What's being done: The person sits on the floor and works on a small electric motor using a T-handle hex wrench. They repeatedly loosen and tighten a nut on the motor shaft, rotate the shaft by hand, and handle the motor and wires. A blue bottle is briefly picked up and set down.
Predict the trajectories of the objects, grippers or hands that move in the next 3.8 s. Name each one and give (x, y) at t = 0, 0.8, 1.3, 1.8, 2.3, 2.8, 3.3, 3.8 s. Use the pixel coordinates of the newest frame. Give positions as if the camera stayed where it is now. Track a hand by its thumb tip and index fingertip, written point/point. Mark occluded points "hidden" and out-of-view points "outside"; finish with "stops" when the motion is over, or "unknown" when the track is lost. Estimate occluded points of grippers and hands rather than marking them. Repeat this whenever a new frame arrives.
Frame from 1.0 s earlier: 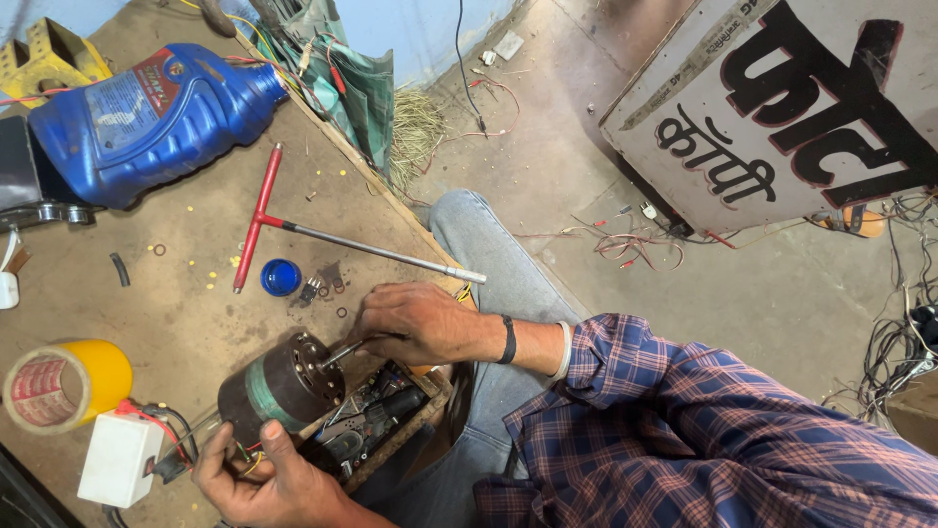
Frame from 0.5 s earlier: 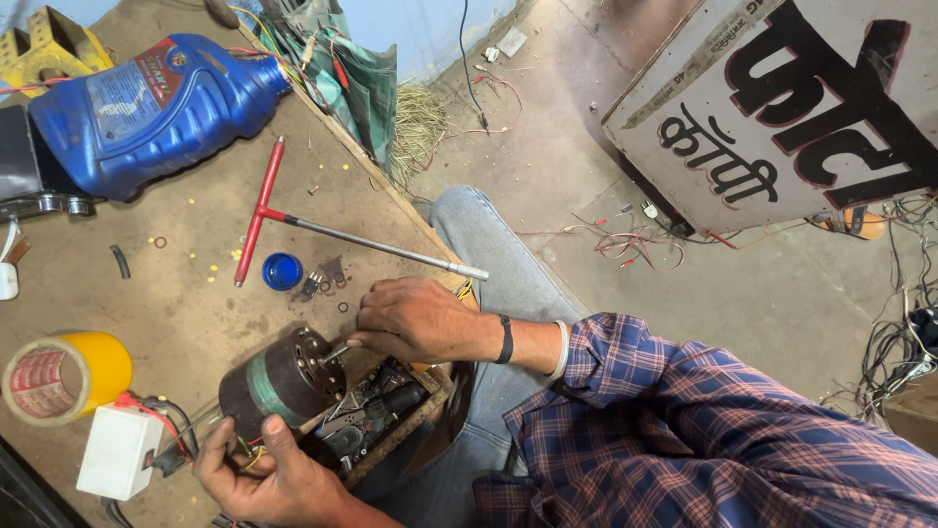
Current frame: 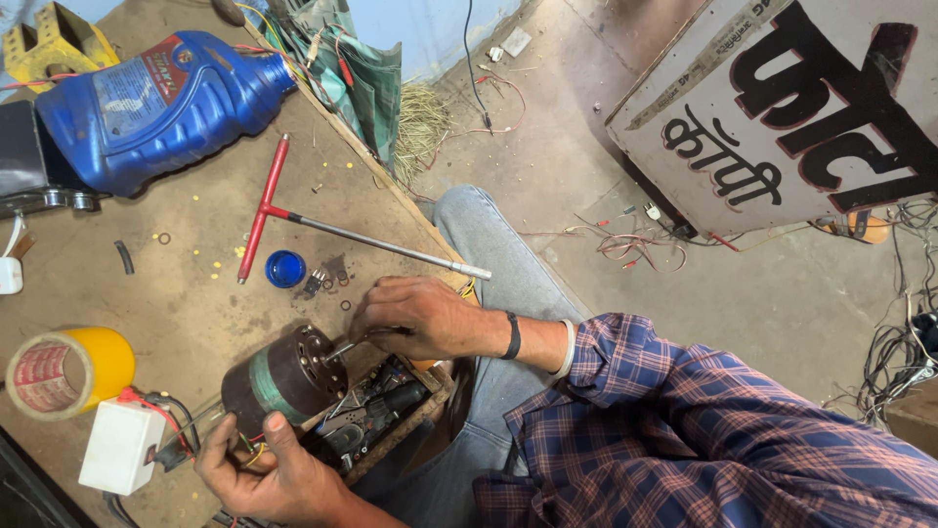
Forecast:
dark electric motor with green band: (283, 383) (288, 370) (288, 365) (286, 364) (286, 362) (287, 363) (280, 367) (283, 370)
left hand: (275, 415)/(234, 426) (292, 396)/(251, 397) (285, 392)/(236, 400) stops
right hand: (373, 344)/(357, 338) (376, 320)/(393, 312) (367, 319)/(380, 313) (372, 317)/(375, 313) (371, 317)/(378, 309) (368, 301)/(387, 299) (362, 326)/(364, 317) (366, 301)/(359, 301)

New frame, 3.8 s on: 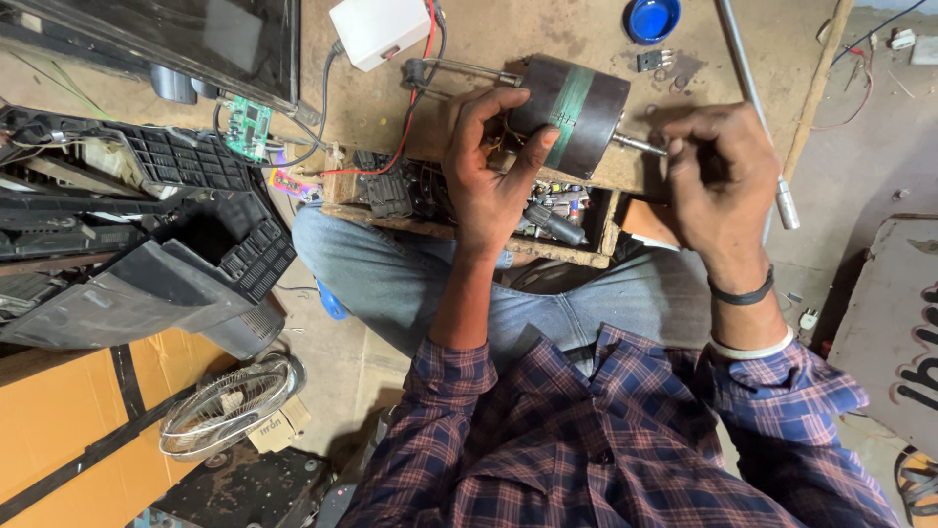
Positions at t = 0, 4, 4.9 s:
dark electric motor with green band: (567, 114) (570, 113) (587, 103)
blue bottle cap: (652, 19) hidden (822, 62)
left hand: (556, 134)/(523, 96) (560, 126)/(527, 90) (655, 62)/outside

